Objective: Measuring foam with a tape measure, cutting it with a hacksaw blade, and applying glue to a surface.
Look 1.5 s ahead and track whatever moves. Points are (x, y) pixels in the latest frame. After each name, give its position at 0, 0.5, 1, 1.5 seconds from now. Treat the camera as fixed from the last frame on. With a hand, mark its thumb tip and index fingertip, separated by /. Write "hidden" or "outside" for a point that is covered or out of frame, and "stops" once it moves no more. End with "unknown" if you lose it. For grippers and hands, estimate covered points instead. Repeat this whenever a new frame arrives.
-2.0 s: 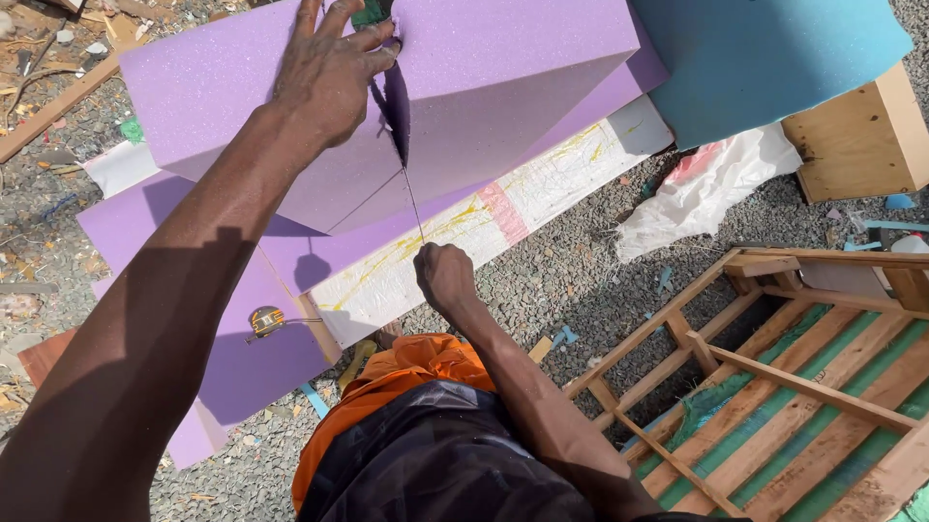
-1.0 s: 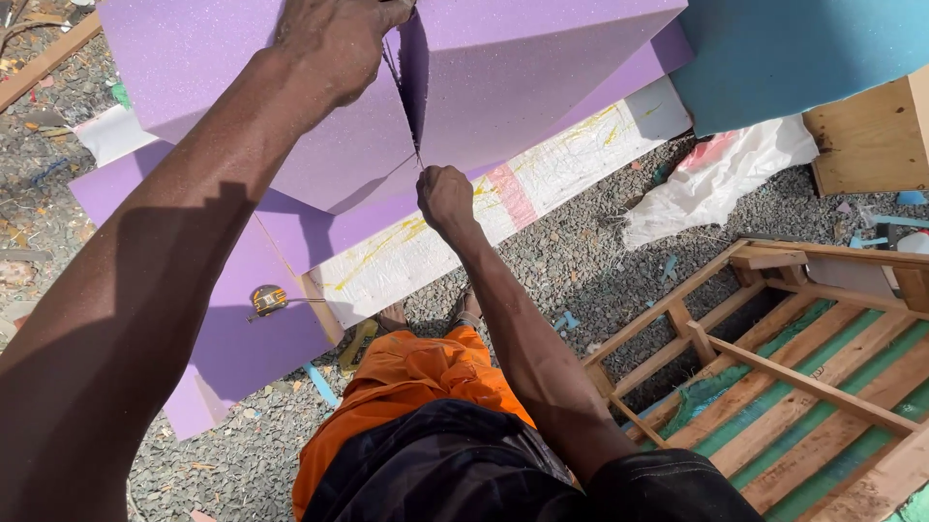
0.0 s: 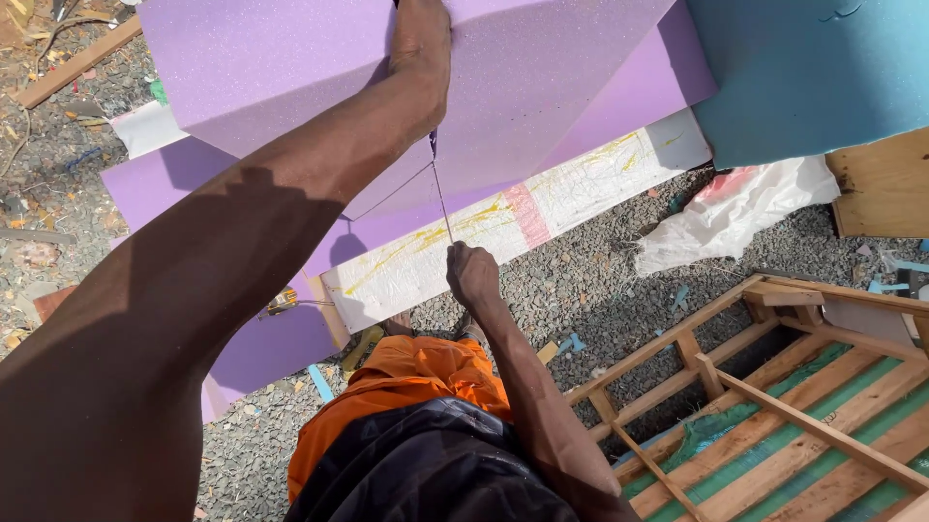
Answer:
orange hacksaw blade: (441, 196) (437, 167) (442, 192) (443, 205)
wide purple foam block: (552, 65) (564, 61) (570, 59) (565, 68)
left hand: (378, 63)/(401, 76) (442, 59)/(420, 84) (444, 61)/(426, 93) (440, 57)/(428, 89)
right hand: (452, 256)/(455, 269) (442, 188)/(444, 205) (450, 229)/(451, 254) (456, 247)/(459, 260)

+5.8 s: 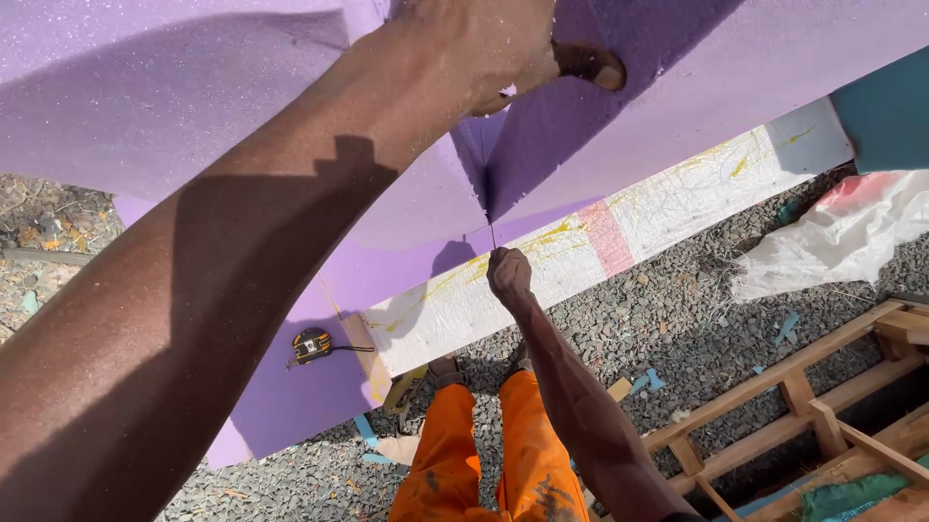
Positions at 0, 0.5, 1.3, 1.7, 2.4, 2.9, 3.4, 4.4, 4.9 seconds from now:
orange hacksaw blade: (491, 232) (498, 235) (498, 242) (499, 272) (635, 413) (665, 463) (645, 399) (373, 227) (373, 227)
wide purple foam block: (697, 73) (739, 115) (725, 86) (696, 69) (669, 40) (528, 13) (533, 74) stops
left hand: (628, 93)/(499, 66) (616, 200)/(590, 44) (600, 174)/(579, 39) (571, 176)/(541, 51) (585, 223)/(510, 113) (459, 184)/(417, 201) (398, 418)/(392, 416) (327, 495)/(338, 482) (356, 467)/(354, 437)
right hand: (506, 256)/(508, 264) (510, 249)/(509, 257) (508, 274)/(514, 283) (518, 319)/(517, 327) outside outside outside (519, 416)/(528, 400) (643, 439)/(640, 461)

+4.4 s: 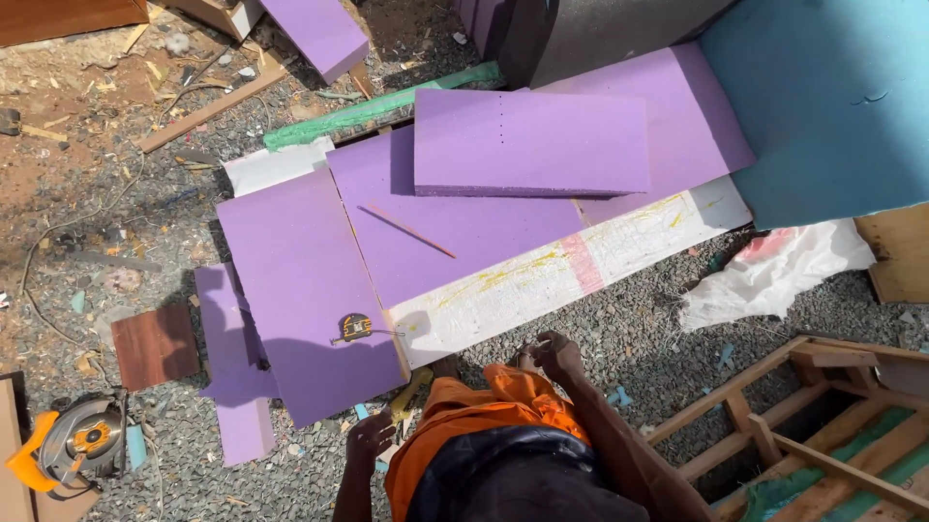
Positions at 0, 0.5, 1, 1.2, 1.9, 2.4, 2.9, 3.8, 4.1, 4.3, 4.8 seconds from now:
plastic bottle of yellow glue: (411, 393) (411, 393) (411, 393) (411, 393) (411, 393) (411, 393) (411, 393) (411, 393) (435, 407) (482, 415) (483, 387)
left hand: (384, 416)/(389, 411) (412, 389)/(405, 375) (475, 423)/(462, 413) (487, 490)/(475, 482) outside outside outside (390, 375)/(375, 360) (399, 375)/(376, 357) (402, 378)/(379, 363) (520, 406)/(492, 389)
right hand: (533, 342)/(537, 338) (613, 368)/(612, 384) (626, 373)/(617, 361) (625, 363)/(622, 366) (598, 373)/(586, 361) (618, 362)/(615, 357) (532, 377)/(530, 372) (421, 404)/(417, 402) (450, 405)/(446, 395) (494, 420)/(492, 403) (497, 453)/(519, 405)

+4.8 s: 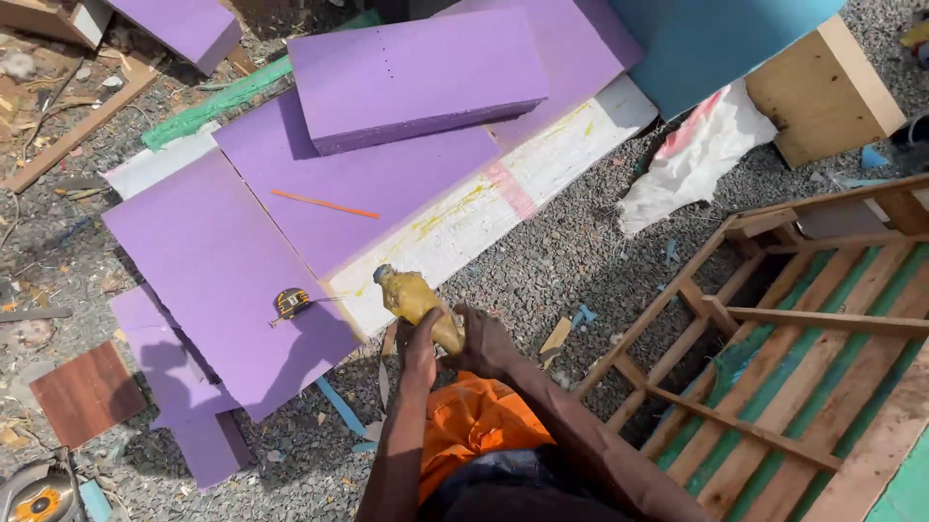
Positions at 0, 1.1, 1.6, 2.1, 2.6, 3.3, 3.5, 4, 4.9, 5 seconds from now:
plastic bottle of yellow glue: (418, 307) (552, 186) (632, 129) (699, 100) (651, 92) (654, 79) (633, 91) (630, 97) (641, 78) (641, 74)
left hand: (445, 299)/(421, 299) (538, 172)/(527, 184) (604, 109)/(603, 138) (572, 136)/(549, 142) (574, 75)/(566, 49) (559, 87)/(565, 60) stops
right hand: (439, 358)/(452, 308) (580, 234)/(576, 191) (633, 144)/(653, 126) (668, 99)/(697, 111) (642, 86)/(651, 100) (659, 80)/(648, 98) (642, 89)/(635, 106) (640, 92)/(632, 113) (649, 78)/(641, 90) (653, 74)/(643, 90)

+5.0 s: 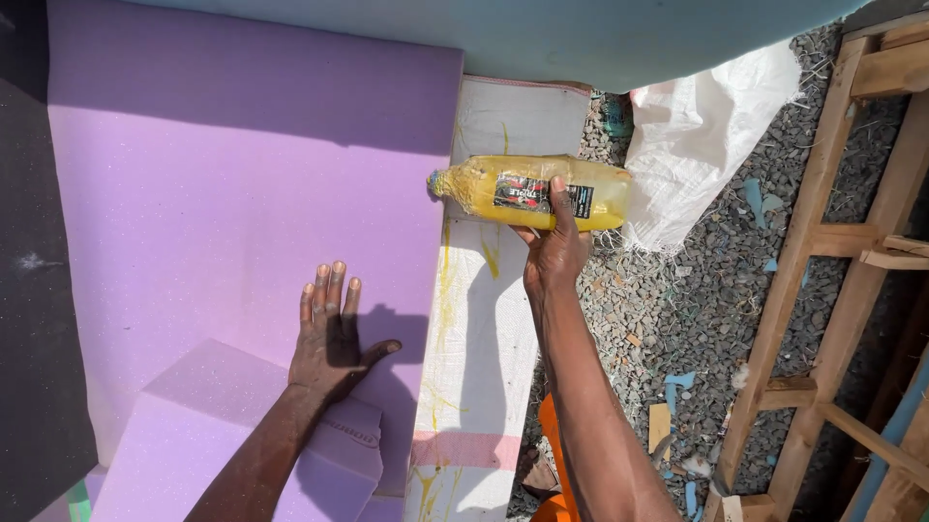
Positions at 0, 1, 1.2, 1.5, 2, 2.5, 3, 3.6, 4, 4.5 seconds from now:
plastic bottle of yellow glue: (533, 193) (539, 183) (511, 335) (534, 231) (537, 382) (513, 389) (506, 384) (511, 330) (503, 397) (486, 475)
left hand: (397, 349)/(358, 278) (394, 341)/(354, 275) (397, 344)/(355, 277) (396, 344)/(355, 279) (356, 505)/(288, 471) (356, 497)/(292, 447) (360, 497)/(297, 447) (358, 508)/(297, 461) (356, 514)/(300, 479) (355, 510)/(301, 476)
right hand: (560, 178)/(561, 188) (542, 190)/(561, 204) (517, 312)/(535, 319) (537, 233)/(547, 234) (528, 388)/(551, 360) (516, 396)/(536, 394) (504, 392)/(534, 386) (512, 347)/(532, 342) (507, 405)/(530, 392) (497, 481)/(517, 464)

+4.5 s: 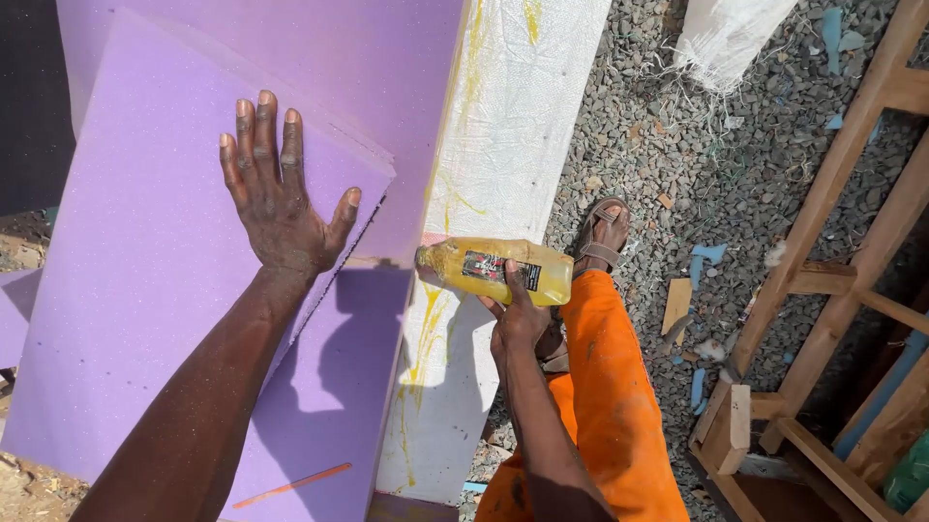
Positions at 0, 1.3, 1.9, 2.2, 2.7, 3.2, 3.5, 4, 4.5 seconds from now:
plastic bottle of yellow glue: (496, 270) (462, 326) (653, 22) (615, 93) (602, 96) outside outside outside (556, 222)
left hand: (353, 191)/(292, 119) (354, 191)/(292, 119) (363, 192)/(304, 115) (369, 189)/(306, 112) (375, 181)/(310, 104) (372, 189)/(310, 115) (370, 194)/(308, 117) (372, 188)/(302, 111) (366, 186)/(301, 108)
right hand: (509, 267)/(530, 269) (459, 321)/(493, 312) (622, 39)/(697, 6) (605, 99)/(653, 75) (605, 87)/(635, 61) outside outside outside (566, 210)/(579, 186)

